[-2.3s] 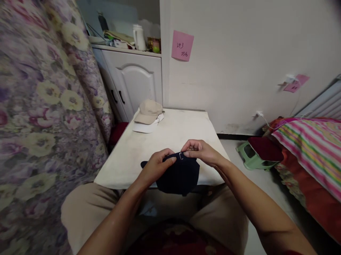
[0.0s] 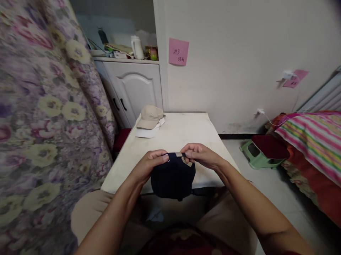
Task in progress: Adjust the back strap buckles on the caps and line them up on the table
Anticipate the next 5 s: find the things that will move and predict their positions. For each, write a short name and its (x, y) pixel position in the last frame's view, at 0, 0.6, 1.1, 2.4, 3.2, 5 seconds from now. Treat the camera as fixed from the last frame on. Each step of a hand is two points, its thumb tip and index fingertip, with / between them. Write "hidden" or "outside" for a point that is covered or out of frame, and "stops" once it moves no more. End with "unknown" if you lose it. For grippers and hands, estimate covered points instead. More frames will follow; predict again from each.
navy baseball cap: (173, 176) (169, 186) (167, 188) (173, 171) (177, 179) (179, 168)
left hand: (170, 158)/(171, 161) (167, 159)/(165, 163) (165, 158)/(162, 165) (156, 149)/(158, 146) (155, 163)/(158, 161) unknown
right hand: (185, 156)/(181, 155) (170, 158)/(172, 160) (167, 155)/(171, 160) (189, 150)/(185, 146) (191, 149)/(186, 142) (205, 180)/(196, 172)

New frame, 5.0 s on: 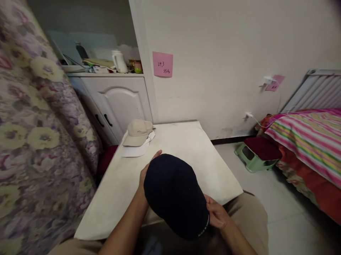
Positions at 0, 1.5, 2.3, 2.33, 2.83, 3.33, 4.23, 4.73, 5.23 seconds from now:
navy baseball cap: (176, 195) (180, 164) (178, 167) (178, 167) (177, 164) (186, 144) (192, 125) (192, 127) (192, 129)
right hand: (206, 207)/(196, 196) (195, 175)/(191, 169) (193, 178)/(189, 169) (193, 178)/(189, 169) (194, 179)/(188, 170) (198, 157)/(196, 150) (200, 131)/(200, 130) unknown

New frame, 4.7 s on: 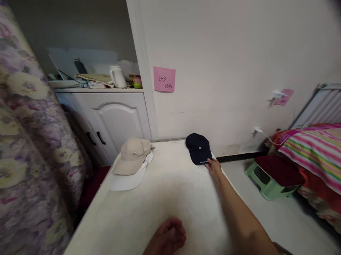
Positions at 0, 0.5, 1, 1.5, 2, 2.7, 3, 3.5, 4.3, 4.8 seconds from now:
beige baseball cap: (133, 156) (133, 156) (133, 156) (133, 156) (134, 151) (176, 196) (189, 225) outside outside outside
left hand: (178, 231)/(180, 226) (177, 231)/(179, 226) (176, 231)/(176, 227) (118, 179)/(121, 177) (121, 160)/(125, 159) (162, 244)/(163, 233) outside outside/(144, 249) outside outside

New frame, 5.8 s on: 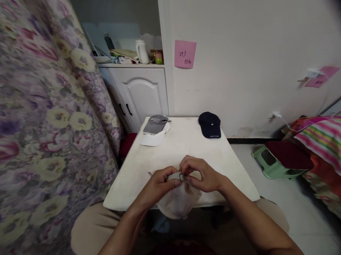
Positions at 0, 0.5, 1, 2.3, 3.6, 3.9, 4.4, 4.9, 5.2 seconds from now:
beige baseball cap: (178, 198) (178, 198) (176, 195) (176, 195) (174, 198) (174, 199) (171, 200) stops
left hand: (182, 182)/(182, 180) (181, 178)/(179, 182) (176, 170)/(174, 176) (176, 173)/(174, 178) (172, 175)/(170, 172) (174, 178)/(171, 174) (172, 177)/(168, 175) (171, 173)/(167, 172) (171, 173)/(167, 172)
right hand: (187, 181)/(186, 177) (184, 182)/(187, 181) (182, 175)/(174, 175) (183, 168)/(181, 170) (179, 174)/(178, 170) (178, 176)/(178, 171) (176, 177)/(175, 174) (175, 178)/(171, 176) (177, 175)/(174, 177)

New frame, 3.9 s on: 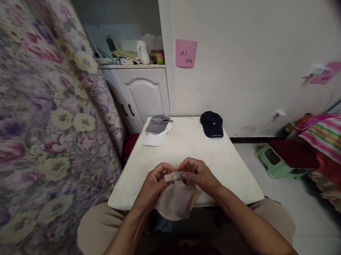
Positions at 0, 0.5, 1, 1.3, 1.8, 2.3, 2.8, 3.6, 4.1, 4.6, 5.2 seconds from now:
beige baseball cap: (177, 198) (174, 200) (172, 200) (173, 199) (172, 199) (171, 201) (171, 201) (171, 203) (169, 205) (169, 206) (172, 204)
left hand: (176, 178)/(173, 173) (174, 177)/(171, 174) (173, 173)/(170, 172) (174, 172)/(169, 171) (170, 173)/(169, 172) (172, 180)/(171, 173) (173, 181)/(172, 177) (173, 182)/(172, 179) (172, 184)/(171, 181) (172, 181)/(172, 180) (172, 186)/(172, 184)
right hand: (181, 176)/(181, 171) (179, 176)/(177, 173) (177, 178)/(174, 175) (179, 175)/(177, 177) (183, 170)/(178, 167) (177, 181)/(173, 175) (177, 179)/(177, 179) (177, 181)/(178, 183) (181, 181)/(180, 183) (177, 189)/(176, 177) (176, 187)/(177, 178)

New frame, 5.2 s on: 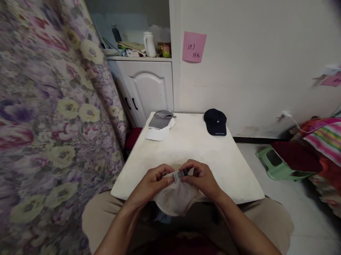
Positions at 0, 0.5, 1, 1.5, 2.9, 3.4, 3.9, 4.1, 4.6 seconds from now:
beige baseball cap: (176, 196) (182, 186) (188, 169) (188, 189) (193, 179) (193, 174) (190, 179) (188, 182) (184, 182)
left hand: (176, 179)/(176, 176) (186, 170)/(185, 171) (180, 141)/(180, 142) (178, 189)/(178, 194) (184, 180)/(184, 183) (185, 176)/(185, 180) (181, 177)/(180, 182) (180, 180)/(178, 183) (180, 182)/(181, 183)
right hand: (180, 180)/(180, 171) (185, 170)/(183, 164) (217, 152)/(211, 151) (206, 174)/(204, 175) (216, 170)/(212, 164) (206, 154)/(199, 150) (199, 162)/(195, 165) (200, 171)/(197, 172) (190, 176)/(189, 176)

